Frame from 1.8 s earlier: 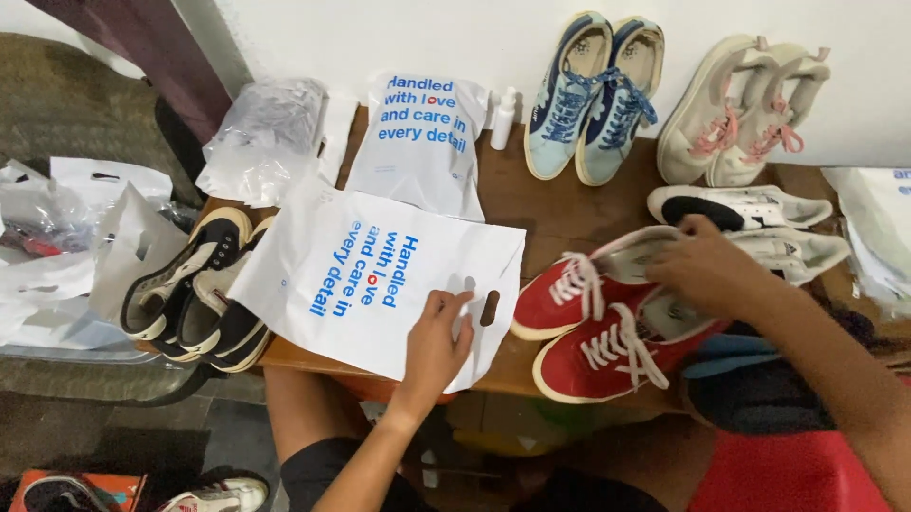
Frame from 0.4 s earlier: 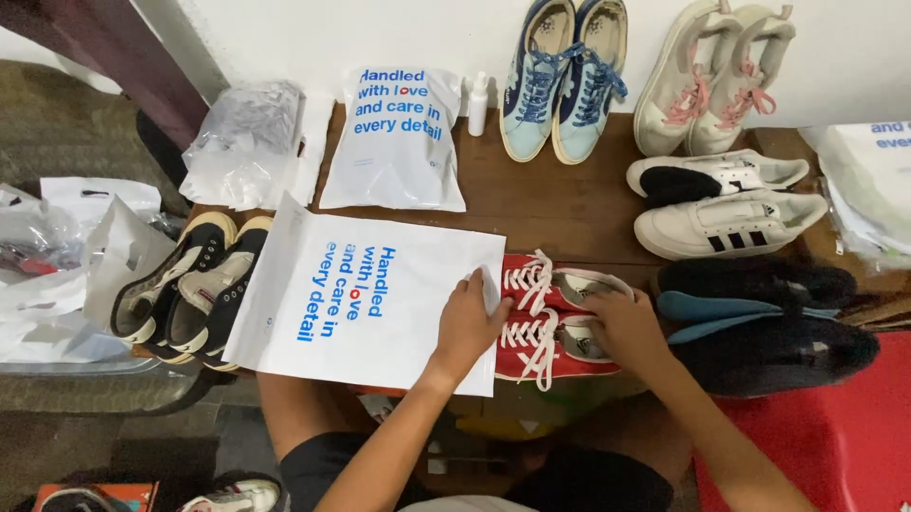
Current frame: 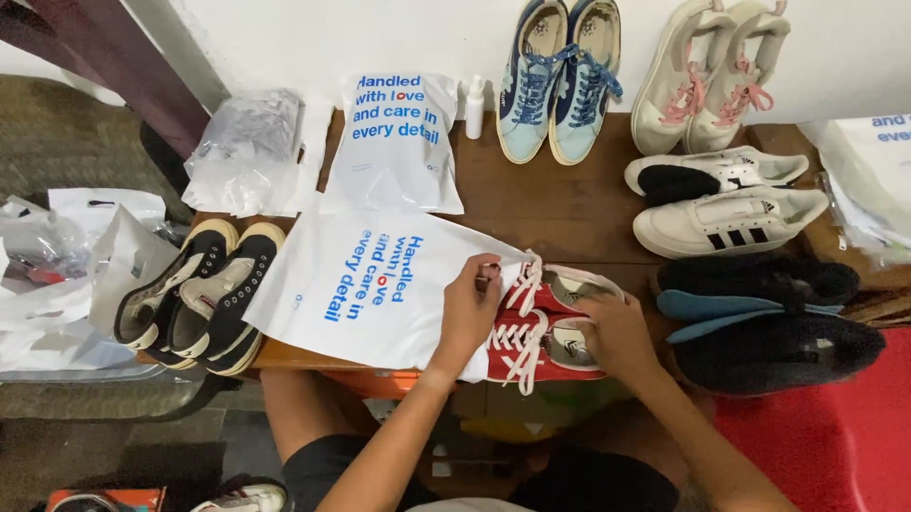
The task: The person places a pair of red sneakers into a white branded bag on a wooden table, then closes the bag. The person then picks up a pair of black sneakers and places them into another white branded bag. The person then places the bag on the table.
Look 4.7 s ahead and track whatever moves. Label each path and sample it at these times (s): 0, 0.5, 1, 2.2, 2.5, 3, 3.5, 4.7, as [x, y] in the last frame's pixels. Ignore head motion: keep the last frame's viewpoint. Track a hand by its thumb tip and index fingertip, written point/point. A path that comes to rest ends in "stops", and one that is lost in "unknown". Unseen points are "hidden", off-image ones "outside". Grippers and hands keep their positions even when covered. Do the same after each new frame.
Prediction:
pair of red sneakers: [541, 321] [538, 308] [531, 312] [534, 312] [530, 313] [533, 324] [524, 343] [552, 325]
left hand: [494, 279]/[495, 260] [506, 376]/[476, 315] [470, 375]/[481, 336] [450, 368]/[455, 392] [462, 366]/[459, 353] [452, 358]/[428, 339] [450, 374]/[434, 354] [505, 378]/[508, 364]
right hand: [578, 326]/[572, 311] [578, 313]/[574, 300] [549, 315]/[548, 297] [528, 233]/[524, 229] [508, 237]/[491, 235] [529, 253]/[520, 249] [529, 275]/[510, 266] [600, 238]/[577, 236]

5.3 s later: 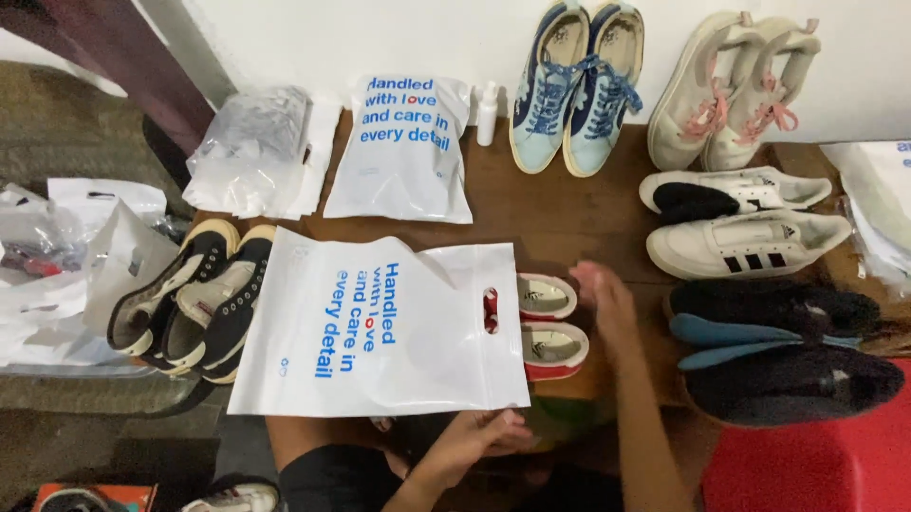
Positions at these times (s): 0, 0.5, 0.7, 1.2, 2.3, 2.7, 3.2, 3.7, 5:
pair of red sneakers: [548, 326] [548, 326] [541, 325] [513, 278] hidden hidden hidden hidden hidden
white branded plastic bag: [382, 324] [377, 325] [378, 319] [388, 287] [360, 173] [472, 272] [512, 295] [519, 299] [521, 301]
left hand: [515, 411]/[524, 423] [506, 391]/[527, 379] [499, 387]/[524, 380] [427, 335]/[440, 311] [231, 144]/[246, 101] [597, 332]/[635, 320] [641, 417]/[669, 326] [477, 228]/[474, 236] [462, 244]/[458, 242]
right hand: [597, 275]/[578, 267] [506, 254]/[492, 241] [509, 252]/[497, 247] [565, 253]/[555, 247] [510, 34]/[512, 28] [572, 129]/[567, 127] [630, 197]/[622, 190] [590, 383]/[579, 380] [608, 201]/[605, 202]

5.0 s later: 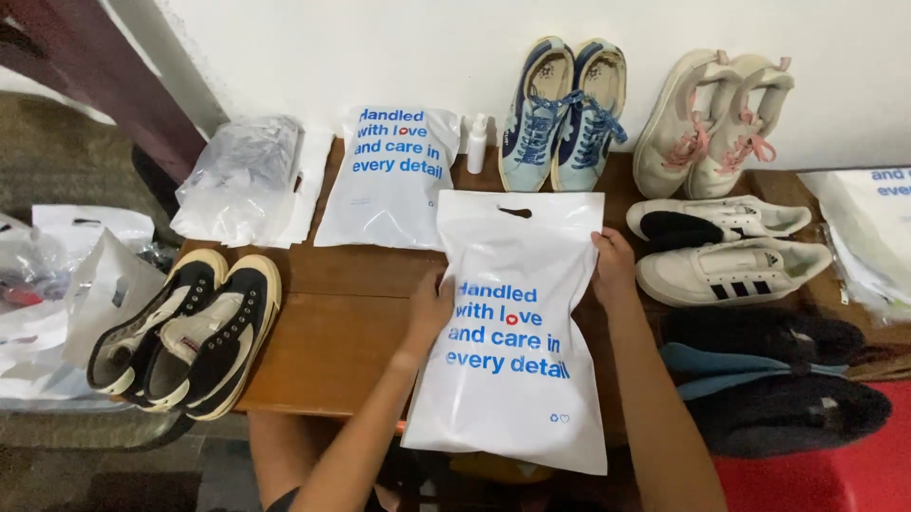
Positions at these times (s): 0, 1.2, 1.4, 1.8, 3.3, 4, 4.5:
white branded plastic bag: [512, 330] [515, 333] [511, 332] [515, 330] [516, 308] stops
small white spray bottle: [477, 145] [477, 145] [477, 145] [477, 145] [337, 85] [336, 132] [335, 145]
left hand: [453, 274]/[449, 271] [448, 220]/[448, 209] [448, 220]/[446, 211] [444, 220]/[441, 213] [390, 257]/[374, 233] [388, 257]/[368, 232] [382, 257]/[361, 232]
right hand: [596, 230]/[593, 230] [462, 224]/[447, 168] [447, 238]/[433, 200] [554, 235]/[552, 204] [340, 58]/[335, 47] [341, 110]/[336, 110] [335, 118]/[333, 125]

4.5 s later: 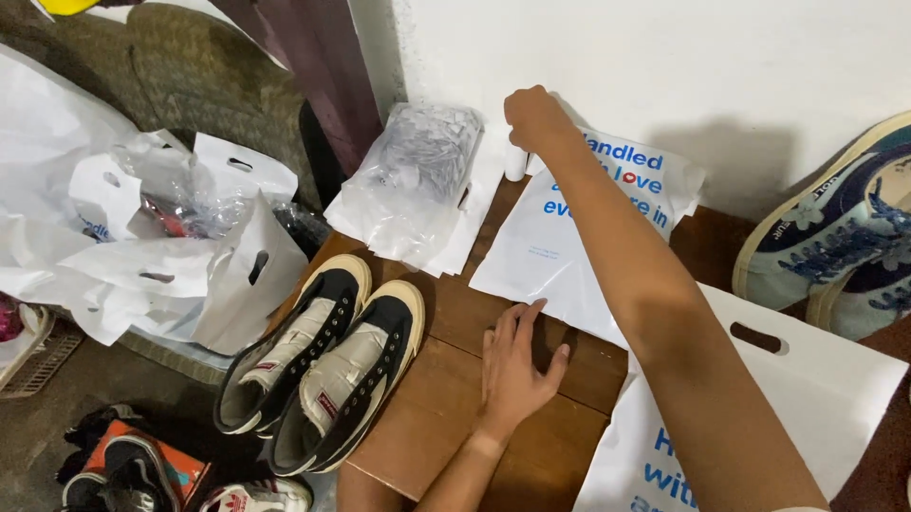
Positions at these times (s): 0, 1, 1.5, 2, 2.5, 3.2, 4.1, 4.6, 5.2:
white branded plastic bag: [712, 448] [712, 448] [712, 448] outside outside outside outside outside outside
pair of black sneakers with cream soles: [320, 361] [320, 361] [320, 361] [320, 361] [327, 372] [325, 363] [242, 399] outside outside
left hand: [563, 347]/[542, 302] [550, 337]/[542, 309] [593, 368]/[575, 350] [481, 414]/[456, 368] [317, 405]/[257, 382] [279, 401]/[273, 352] [173, 479]/[154, 431] outside outside
right hand: [529, 127]/[524, 134] [584, 217]/[583, 162] [888, 474]/outside outside outside/[800, 511] outside/[752, 491] [583, 427]/[580, 389] outside outside

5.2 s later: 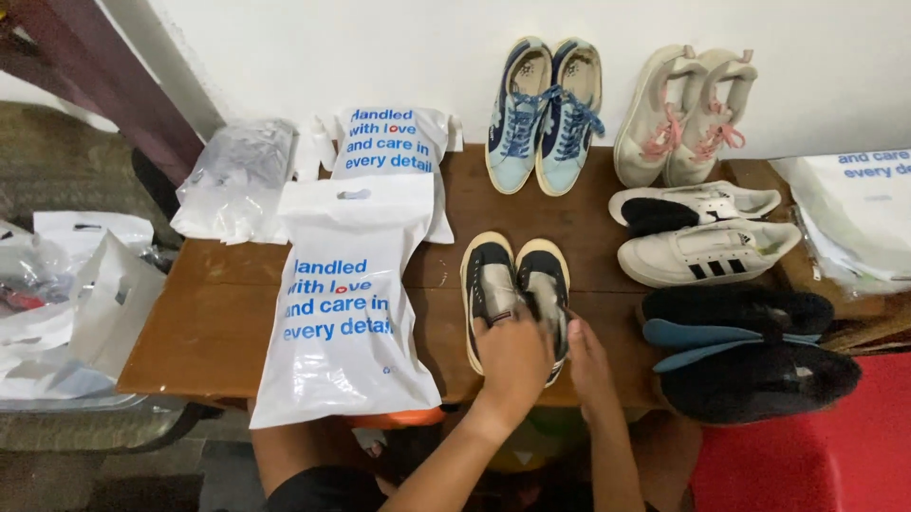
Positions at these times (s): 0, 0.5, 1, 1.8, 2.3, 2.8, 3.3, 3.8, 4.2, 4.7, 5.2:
white branded plastic bag: [349, 299] [349, 299] [336, 293] [307, 283] [249, 278] [252, 319] [255, 326] [279, 327] [313, 321] [321, 334] [269, 324]
left hand: [547, 328]/[519, 305] [259, 222]/[254, 225] [293, 211]/[291, 231] [209, 220]/[238, 202] [129, 242]/[173, 238] [147, 326]/[170, 283] [140, 344]/[162, 309] [200, 321]/[203, 298] [232, 247]/[254, 259] [233, 290]/[223, 293] [285, 378]/[244, 329]
right hand: [575, 321]/[559, 310] [426, 268]/[444, 240] [419, 221]/[443, 232] [406, 198]/[392, 183] [399, 214]/[391, 194] [409, 305]/[396, 268] [418, 327]/[384, 294] [388, 292]/[383, 284] [394, 235]/[399, 233] [393, 289]/[421, 276] [315, 320]/[326, 303]

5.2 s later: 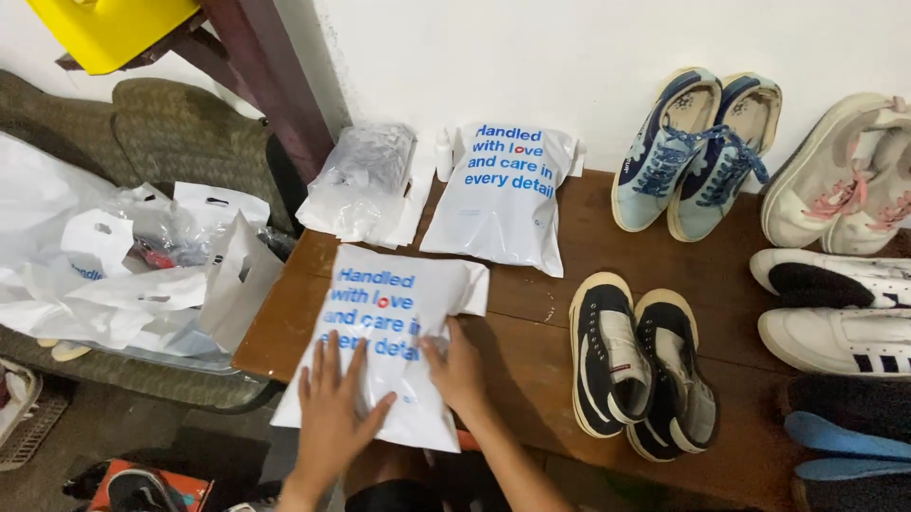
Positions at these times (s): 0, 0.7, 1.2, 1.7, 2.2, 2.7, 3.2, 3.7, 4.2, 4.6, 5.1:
white branded plastic bag: [387, 338] [304, 316] stops
pair of black sneakers with cream soles: [641, 364] [641, 364] [641, 364] [633, 367] [526, 362] [496, 355] [466, 343] [459, 343] [447, 334] stops
left hand: [395, 395]/[362, 338] [305, 368]/[280, 312] [491, 401]/[469, 337] [614, 434]/[582, 360] [505, 428]/[472, 355] [478, 411]/[445, 355] [448, 397]/[417, 346] [440, 404]/[399, 366] [423, 394]/[387, 363] [425, 398]/[386, 365] [423, 398]/[383, 370]
right hand: [424, 339]/[434, 321] [364, 325]/[394, 290] [760, 432]/[752, 418] [702, 377]/[701, 355] [578, 365]/[584, 342] [543, 372]/[549, 346] [506, 361]/[517, 339] [500, 386]/[514, 348] [484, 380]/[498, 346] [479, 383]/[494, 348] [491, 393]/[505, 352]

